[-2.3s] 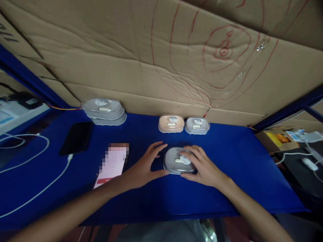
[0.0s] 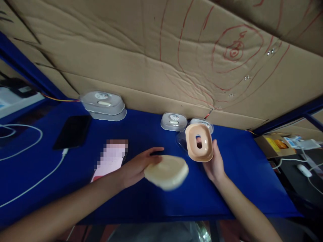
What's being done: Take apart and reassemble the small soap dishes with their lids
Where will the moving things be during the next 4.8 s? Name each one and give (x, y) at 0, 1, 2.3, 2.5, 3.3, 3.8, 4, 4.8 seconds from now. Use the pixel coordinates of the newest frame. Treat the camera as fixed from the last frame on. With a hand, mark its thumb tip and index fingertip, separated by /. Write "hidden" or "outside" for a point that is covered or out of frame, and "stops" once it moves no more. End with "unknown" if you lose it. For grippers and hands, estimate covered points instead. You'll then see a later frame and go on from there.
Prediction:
peach soap dish: (199, 142) (170, 157) (169, 158) (170, 158) (236, 139) (202, 127) (198, 127) (198, 127)
gray soap dish: (174, 122) (174, 122) (174, 122) (174, 122) (175, 135) (174, 161) (172, 160) (168, 156)
clear lid with sticker: (182, 141) (187, 139) (171, 155) (172, 156) (237, 137) (203, 125) (199, 124) (199, 124)
clear lid with sticker: (174, 120) (174, 120) (174, 120) (174, 120) (175, 133) (175, 158) (172, 157) (187, 142)
left hand: (164, 158)/(165, 150) (162, 150)/(161, 141) (160, 147)/(164, 143) (161, 147)/(166, 143) (167, 142)/(174, 132) (165, 171)/(174, 157) (167, 174)/(172, 152) (171, 170)/(163, 139)
right hand: (214, 143)/(195, 138) (184, 161)/(179, 146) (175, 177)/(173, 155) (176, 176)/(172, 156) (239, 148)/(240, 138) (205, 136)/(207, 123) (178, 179)/(173, 154) (175, 174)/(171, 158)

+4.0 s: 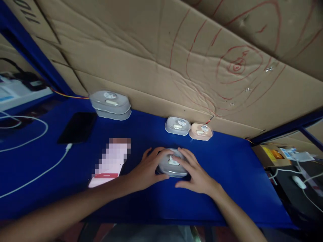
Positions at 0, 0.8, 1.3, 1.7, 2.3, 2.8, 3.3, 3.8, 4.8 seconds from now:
gray soap dish: (178, 126) (178, 126) (178, 126) (178, 126) (178, 126) (178, 126) (178, 126) (178, 126) (177, 148)
gray soap dish: (173, 163) (170, 159) (194, 140) (188, 145) (170, 160) (168, 153) (171, 160) (173, 162) (223, 141)
clear lid with sticker: (179, 124) (179, 124) (179, 124) (179, 124) (179, 124) (179, 124) (179, 124) (179, 124) (179, 146)
clear lid with sticker: (174, 160) (189, 146) (189, 146) (189, 146) (189, 146) (188, 149) (183, 152) (175, 159) (223, 139)
left hand: (167, 177)/(173, 156) (172, 172)/(165, 142) (169, 163)/(162, 140) (169, 164)/(162, 138) (171, 178)/(169, 142) (165, 157)/(160, 139) (168, 161)/(166, 143) (171, 170)/(171, 143) (169, 154)/(175, 146)
right hand: (178, 183)/(174, 158) (175, 177)/(172, 161) (203, 148)/(192, 146) (192, 162)/(187, 152) (180, 177)/(169, 164) (185, 161)/(188, 145) (188, 168)/(186, 149) (175, 180)/(174, 161) (228, 149)/(227, 138)

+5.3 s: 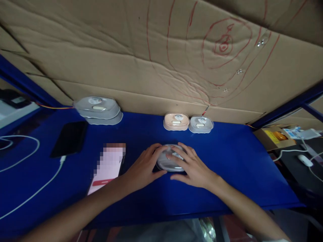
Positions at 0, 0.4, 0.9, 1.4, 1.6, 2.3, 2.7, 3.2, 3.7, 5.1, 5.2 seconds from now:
gray soap dish: (171, 159) (172, 163) (168, 155) (181, 146) (185, 144) (164, 161) (164, 159) (164, 155) (166, 157) (166, 162) (166, 163)
clear lid with sticker: (172, 156) (183, 141) (187, 138) (187, 138) (187, 138) (187, 138) (186, 138) (179, 140) (166, 155) (167, 160) (167, 160)
left hand: (165, 170)/(168, 148) (163, 175)/(165, 146) (167, 169)/(159, 140) (163, 160)/(161, 146) (160, 153)/(164, 151) (157, 149)/(164, 148) (153, 146)/(160, 147) (152, 144)/(162, 147) (155, 146)/(163, 146) (157, 150)/(167, 150) (157, 150)/(167, 150)
right hand: (173, 177)/(168, 156) (186, 151)/(183, 138) (174, 169)/(169, 158) (188, 153)/(184, 151) (195, 145)/(186, 149) (170, 183)/(166, 166) (190, 150)/(188, 137) (190, 153)/(187, 138) (179, 172)/(170, 164) (174, 182)/(170, 169) (174, 184)/(169, 169)

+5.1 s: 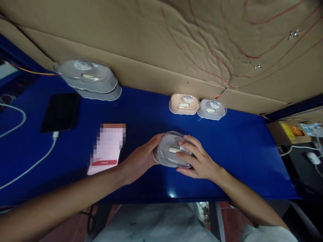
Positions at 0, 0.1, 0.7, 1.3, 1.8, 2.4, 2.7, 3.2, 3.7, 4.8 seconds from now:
gray soap dish: (173, 150) (171, 150) (170, 149) (170, 148) (170, 149) (205, 150) (241, 129) (265, 130) stops
peach soap dish: (184, 105) (184, 105) (184, 105) (184, 105) (184, 105) (184, 105) (184, 105) (180, 131) (177, 150) (173, 144)
clear lid with sticker: (174, 148) (173, 148) (172, 146) (172, 146) (172, 147) (208, 148) (245, 128) (267, 127) stops
clear lid with sticker: (185, 101) (185, 101) (185, 101) (185, 101) (185, 101) (185, 101) (185, 101) (181, 127) (190, 123) (195, 125)
left hand: (162, 135)/(172, 135) (162, 135)/(172, 135) (161, 134)/(171, 135) (161, 134)/(170, 134) (161, 134)/(171, 135) (171, 135)/(173, 123) (179, 126)/(185, 109) (174, 140)/(178, 126) (169, 162)/(172, 134) (174, 159)/(163, 121)
right hand: (179, 169)/(175, 157) (178, 170)/(175, 156) (178, 167)/(174, 154) (177, 166)/(174, 153) (178, 167)/(173, 157) (205, 161)/(203, 149) (242, 138)/(244, 129) (196, 150)/(197, 126) (197, 134)/(195, 124) (183, 158)/(176, 143)

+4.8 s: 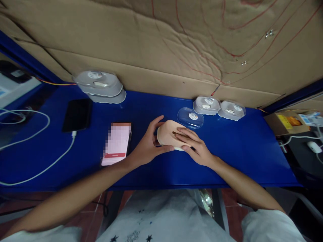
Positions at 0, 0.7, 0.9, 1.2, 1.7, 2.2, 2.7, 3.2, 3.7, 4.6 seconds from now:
peach soap dish: (173, 135) (174, 136) (174, 135) (173, 134) (171, 135) (190, 144) (253, 126) (235, 111) (231, 110) (231, 110)
gray soap dish: (206, 106) (206, 106) (206, 106) (206, 106) (206, 106) (206, 106) (209, 106) (182, 127) (177, 133) (188, 121)
clear lid with sticker: (190, 118) (188, 117) (186, 117) (179, 128) (175, 132) (192, 142) (255, 124) (236, 109) (232, 107) (232, 107)
clear lid with sticker: (207, 104) (207, 104) (207, 104) (207, 104) (207, 104) (207, 104) (211, 103) (183, 125) (179, 130) (197, 118)
left hand: (174, 148)/(163, 117) (171, 140)/(167, 123) (171, 139)/(166, 123) (171, 139)/(164, 122) (173, 147)/(167, 120) (177, 149)/(176, 123) (203, 121)/(209, 106) (171, 136)/(178, 124) (174, 145)/(170, 120) (175, 145)/(166, 117)
right hand: (182, 148)/(175, 135) (192, 131)/(190, 117) (194, 127)/(191, 116) (192, 137)/(185, 125) (182, 151)/(182, 133) (196, 157)/(192, 142) (255, 134)/(259, 125) (237, 117)/(240, 108) (183, 144)/(179, 125) (194, 133)/(187, 127)

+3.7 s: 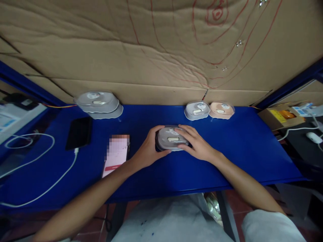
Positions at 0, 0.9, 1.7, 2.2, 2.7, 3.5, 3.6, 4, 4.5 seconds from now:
gray soap dish: (197, 111) (197, 111) (197, 111) (197, 111) (197, 111) (197, 111) (197, 111) (196, 112) (171, 141)
gray soap dish: (172, 138) (181, 126) (169, 143) (167, 139) (166, 139) (182, 143) (193, 143) (245, 124) (219, 111)
clear lid with sticker: (198, 108) (198, 108) (198, 108) (198, 108) (198, 108) (198, 108) (198, 108) (197, 109) (172, 138)
clear lid with sticker: (172, 135) (187, 123) (187, 123) (180, 121) (167, 136) (182, 141) (194, 140) (246, 122) (220, 109)
left hand: (171, 150)/(164, 127) (170, 151)/(161, 125) (158, 136)/(160, 130) (154, 132)/(158, 128) (157, 129)/(162, 126) (169, 139)/(172, 131) (180, 138)/(183, 125) (193, 119)/(197, 109) (167, 153)/(169, 131)
right hand: (178, 149)/(173, 131) (187, 137)/(181, 132) (184, 147)/(175, 132) (190, 133)/(188, 119) (177, 151)/(173, 134) (188, 156)/(182, 139) (200, 154)/(195, 137) (249, 132)/(253, 121) (225, 119)/(223, 107)

